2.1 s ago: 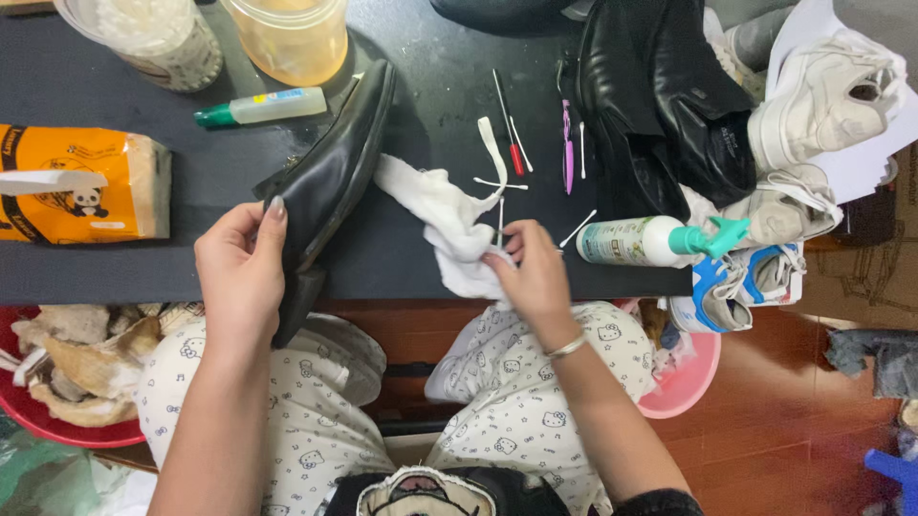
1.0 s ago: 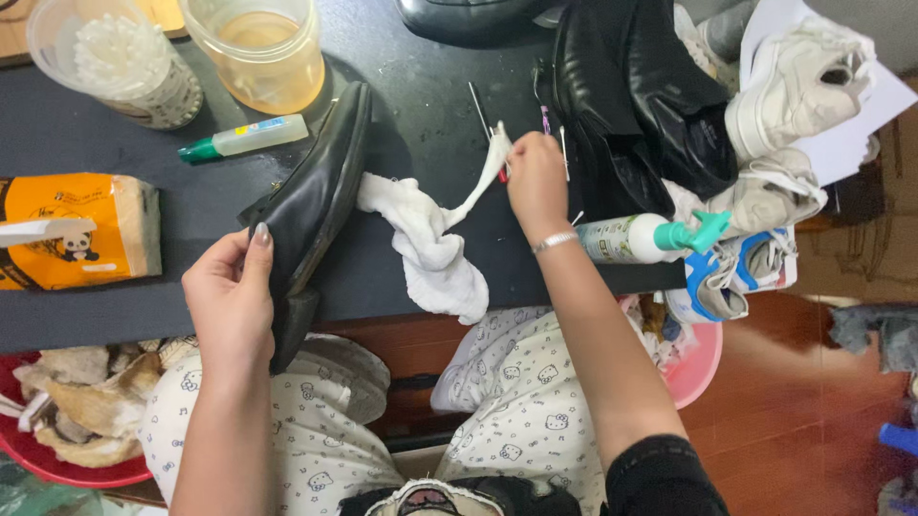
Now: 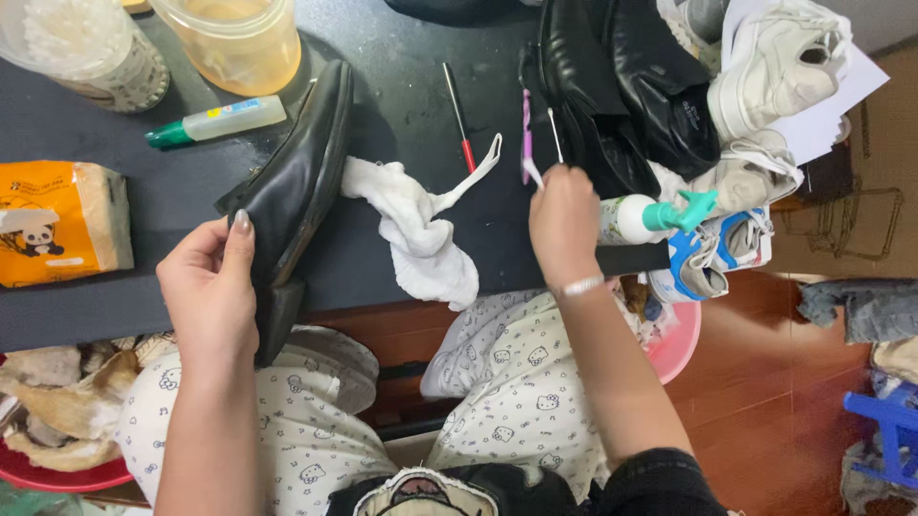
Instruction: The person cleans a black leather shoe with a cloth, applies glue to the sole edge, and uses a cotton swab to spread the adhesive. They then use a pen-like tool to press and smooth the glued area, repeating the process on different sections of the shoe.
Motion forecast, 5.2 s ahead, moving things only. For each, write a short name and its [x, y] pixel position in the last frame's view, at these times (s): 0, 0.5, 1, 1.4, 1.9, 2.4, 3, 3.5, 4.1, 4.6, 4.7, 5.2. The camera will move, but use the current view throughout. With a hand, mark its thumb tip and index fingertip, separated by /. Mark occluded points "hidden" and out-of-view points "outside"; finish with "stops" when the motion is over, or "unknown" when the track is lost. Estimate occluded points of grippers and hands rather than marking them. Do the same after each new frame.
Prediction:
black leather mule with gold buckle: [291, 186] [289, 191] [291, 193] [293, 195] [314, 216] [339, 221] [339, 221] [339, 221] [327, 202] [306, 221] [320, 214] [384, 218]
white cloth: [416, 229] [416, 229] [416, 229] [416, 229] [416, 229] [416, 229] [416, 229] [416, 229] [524, 223] [410, 224] [450, 142] [449, 198]
bunch of white cotton swabs: [534, 172] [538, 207] [558, 127] [545, 119] [532, 170] [449, 279] [60, 477] hidden hidden hidden hidden hidden
left hand: [246, 220]/[257, 225] [241, 223]/[252, 231] [241, 223]/[253, 232] [244, 225]/[256, 230] [317, 276]/[306, 267] [435, 337]/[449, 341] outside outside [340, 227]/[345, 247] [258, 215]/[284, 229] [293, 212]/[307, 246] [378, 285]/[393, 269]
right hand: [544, 188]/[549, 188] [554, 234]/[551, 230] [567, 145]/[570, 144] [564, 135]/[563, 128] [528, 182]/[538, 184] [467, 306]/[464, 295] [430, 264]/[416, 256] [449, 253]/[455, 209] [534, 231]/[557, 206] [420, 219]/[413, 168] [452, 133]/[480, 85] [410, 205]/[400, 182]

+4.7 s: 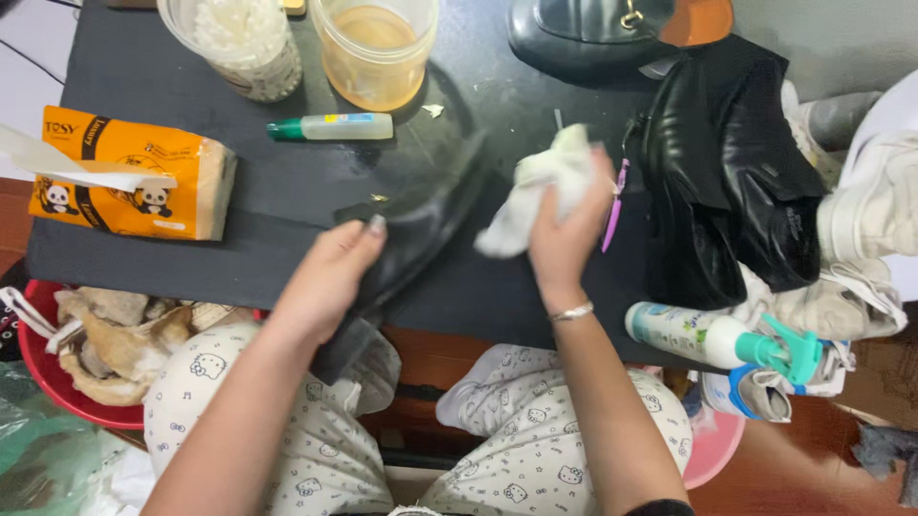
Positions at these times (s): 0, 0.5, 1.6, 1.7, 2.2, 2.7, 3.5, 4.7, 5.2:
black leather mule with gold buckle: [406, 229] [460, 247] [461, 236] [475, 271] [470, 284] [517, 277] [488, 267] [458, 207] [483, 218]
white cloth: [542, 193] [529, 247] [617, 230] [652, 250] [528, 248] [422, 278] [624, 268] [616, 229] [616, 229]
left hand: [383, 221]/[385, 254] [437, 308]/[454, 296] [470, 307]/[478, 275] [483, 312]/[499, 281] [509, 320]/[511, 276] [503, 304]/[496, 269] [523, 315]/[524, 272] [396, 232]/[333, 176] [454, 311]/[415, 219]
right hand: [548, 188]/[591, 153] [492, 246]/[490, 223] [645, 198]/[653, 185] [701, 210]/[710, 195] [470, 277]/[479, 253] [410, 325]/[402, 296] [641, 259]/[679, 237] [506, 213]/[510, 198] [552, 239]/[552, 228]

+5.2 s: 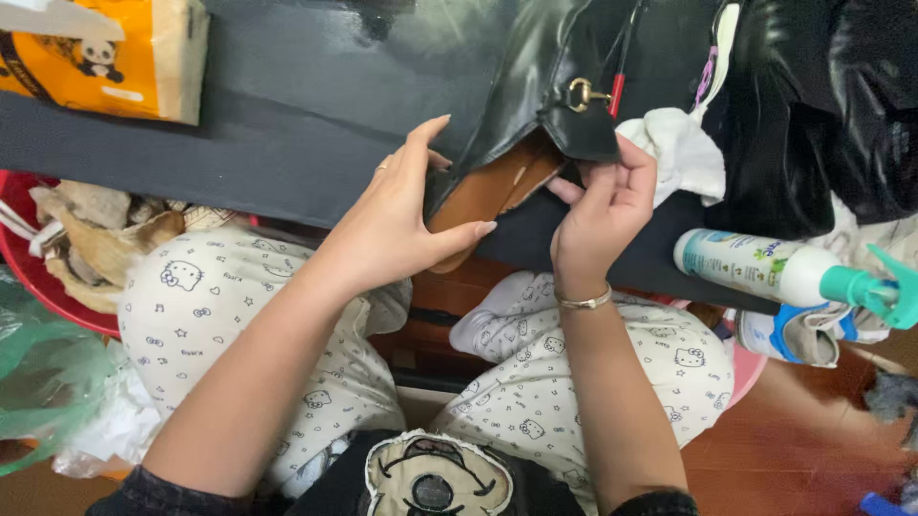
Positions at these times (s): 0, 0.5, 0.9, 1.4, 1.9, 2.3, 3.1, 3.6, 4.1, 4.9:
black leather mule with gold buckle: [524, 122] [531, 114] [542, 121] [569, 133] [561, 132] [538, 137] [541, 129] [527, 151] [530, 159] [526, 171]
left hand: [483, 236]/[438, 120] [470, 192]/[431, 99] [481, 192]/[436, 93] [513, 208]/[481, 111] [500, 197]/[449, 100] [478, 199]/[407, 88] [504, 231]/[469, 115] [547, 199]/[572, 130] [552, 130]/[540, 126] [564, 132]/[575, 118]
right hand: [606, 153]/[607, 140] [612, 152]/[619, 138] [601, 162]/[611, 148] [574, 168]/[572, 146] [611, 156]/[602, 138] [610, 155]/[596, 140] [624, 117]/[615, 116] [590, 154]/[585, 143] [575, 173]/[585, 149] [571, 157]/[575, 154]

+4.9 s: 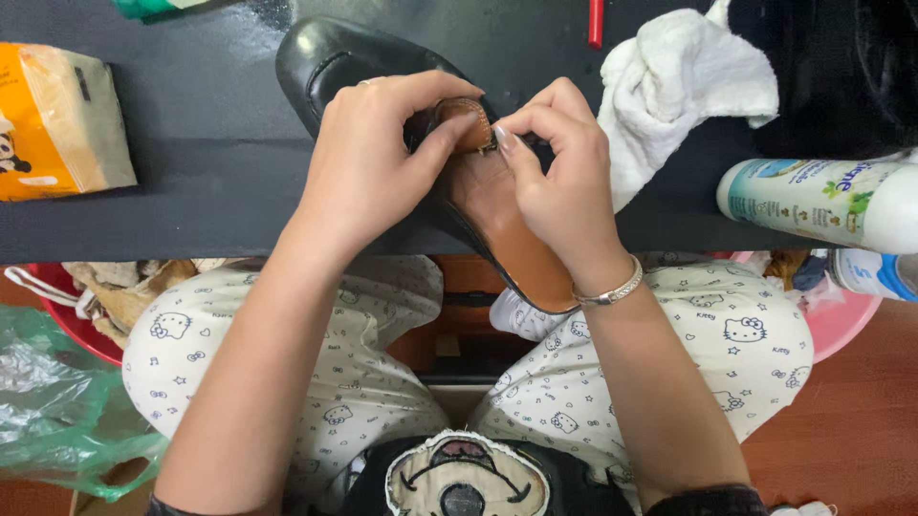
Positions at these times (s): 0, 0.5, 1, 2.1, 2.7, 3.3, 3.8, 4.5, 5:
black leather mule with gold buckle: [452, 165] [455, 163] [439, 186] [409, 206] stops
orange tissue pack: [62, 122] [62, 122] [62, 122] [216, 242] [181, 251] stops
clear glue bottle: outside outside outside outside outside [250, 8] [183, 75] [465, 217] [492, 201]
green glue cap: [141, 6] [141, 6] [141, 6] [141, 6] [141, 6] [190, 46] [49, 59] [346, 219] [344, 237]
small scrap of white tissue: hidden hidden hidden [104, 247] [448, 92] [483, 121] stops
left hand: [458, 120]/[468, 100] [462, 109]/[454, 112] [470, 218]/[441, 149] [111, 285]/[80, 266] [60, 204]/outside [197, 71]/[140, 33] [74, 83]/outside [342, 172]/[345, 226] [358, 217]/[337, 226]
right hand: [500, 138]/[502, 135] [499, 151]/[501, 132] [458, 232]/[456, 143] [130, 251]/[106, 249] [472, 70]/[463, 70] [528, 131]/[534, 77] [486, 168]/[484, 79] [481, 304]/[491, 252] [519, 239]/[511, 205]

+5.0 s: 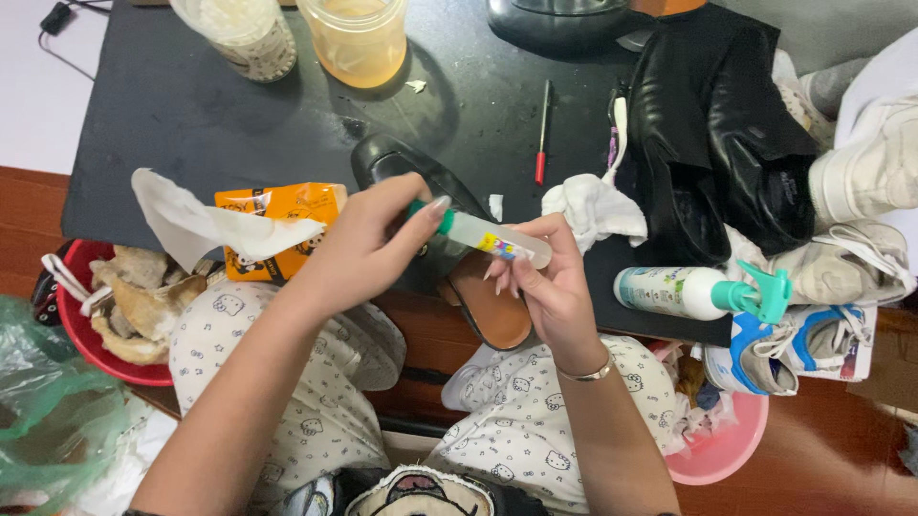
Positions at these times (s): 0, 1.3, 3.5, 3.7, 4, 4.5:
black leather mule with gold buckle: [445, 251] [435, 231] hidden [455, 241] [440, 237] [430, 252]
clear glue bottle: [498, 241] [564, 219] [540, 239] [578, 204] [548, 195] [524, 174]
green glue cap: [433, 216] [284, 184] stops
left hand: [440, 211]/[413, 224] [466, 230]/[459, 227] unknown
right hand: [518, 253]/[514, 236] [607, 212]/[583, 211] [524, 240]/[543, 223] [586, 206]/[574, 209] [566, 204]/[564, 190] [527, 184]/[534, 171]

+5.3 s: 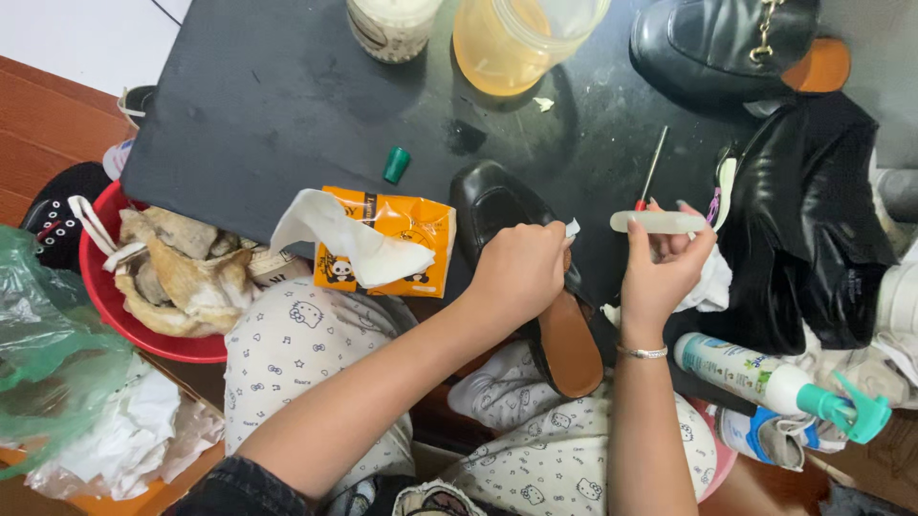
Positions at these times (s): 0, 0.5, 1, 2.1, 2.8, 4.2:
small scrap of white tissue: [572, 228] [572, 228] [567, 228] [557, 269] [569, 268] [578, 263]
left hand: [570, 241]/[554, 251] [561, 240]/[548, 249] [559, 236]/[547, 247] [571, 232]/[555, 237] [563, 264]/[560, 243] [555, 264]/[561, 254]
right hand: [632, 223]/[685, 207] [613, 244]/[630, 244] [580, 229]/[590, 230] [565, 273]/[582, 276] [567, 270]/[583, 270] [592, 264]/[601, 268]

